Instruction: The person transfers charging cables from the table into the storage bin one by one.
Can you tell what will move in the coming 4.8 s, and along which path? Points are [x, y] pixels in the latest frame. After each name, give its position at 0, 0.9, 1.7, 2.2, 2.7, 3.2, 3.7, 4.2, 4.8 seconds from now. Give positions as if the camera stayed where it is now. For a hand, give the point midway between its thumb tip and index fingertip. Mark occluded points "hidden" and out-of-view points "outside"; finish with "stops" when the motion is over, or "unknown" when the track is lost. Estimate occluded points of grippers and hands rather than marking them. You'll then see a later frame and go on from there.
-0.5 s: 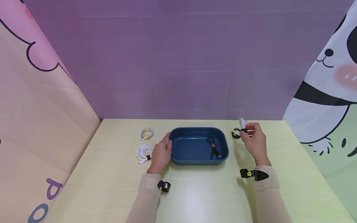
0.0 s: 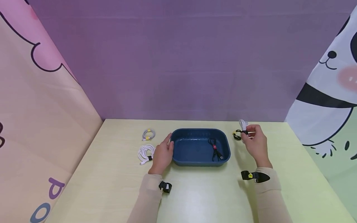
white cable bundle with black strap: [245, 131] [243, 131] [239, 131] [238, 131] [237, 131] [236, 130] [234, 130] [232, 131] [230, 131]
right hand: [238, 131] [237, 130] [233, 130] [232, 130] [231, 130] [229, 129] [228, 129] [225, 130] [224, 130]

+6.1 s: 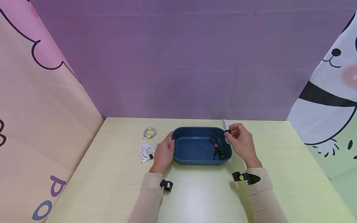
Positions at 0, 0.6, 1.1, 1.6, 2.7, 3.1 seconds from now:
white cable bundle with black strap: [227, 131] [225, 131] [224, 132] [222, 133] [217, 135] [216, 136]
right hand: [221, 130] [219, 131] [218, 131] [216, 132] [211, 134] [210, 135]

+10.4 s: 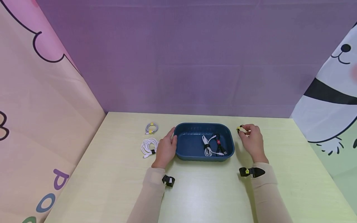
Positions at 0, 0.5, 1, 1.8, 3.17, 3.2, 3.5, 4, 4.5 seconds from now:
black coiled cable with yellow ties: [243, 130] [242, 130] [242, 136] [241, 140] [240, 145] [240, 145] [240, 145] [242, 144] [242, 141]
right hand: [236, 129] [234, 133] [237, 135] [236, 138] [234, 142] [234, 142] [235, 142] [236, 140] [238, 137]

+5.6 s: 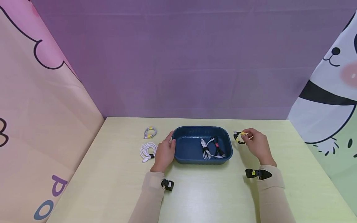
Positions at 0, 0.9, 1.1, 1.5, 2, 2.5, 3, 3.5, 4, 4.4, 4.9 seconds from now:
black coiled cable with yellow ties: [240, 138] [240, 135] [240, 134] [239, 133] [237, 132] [236, 132] [233, 132] [231, 132] [229, 133] [228, 134] [225, 134]
right hand: [236, 133] [236, 131] [237, 130] [236, 129] [234, 128] [232, 128] [230, 128] [228, 129] [226, 129] [224, 130] [222, 131]

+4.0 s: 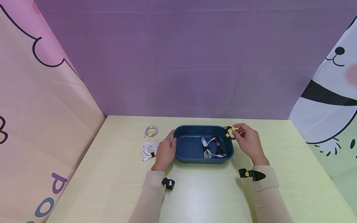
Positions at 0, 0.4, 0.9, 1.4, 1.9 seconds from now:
black coiled cable with yellow ties: [230, 133] [228, 133] [226, 133] [223, 135] [221, 136]
right hand: [226, 129] [225, 130] [223, 131] [220, 132] [218, 133]

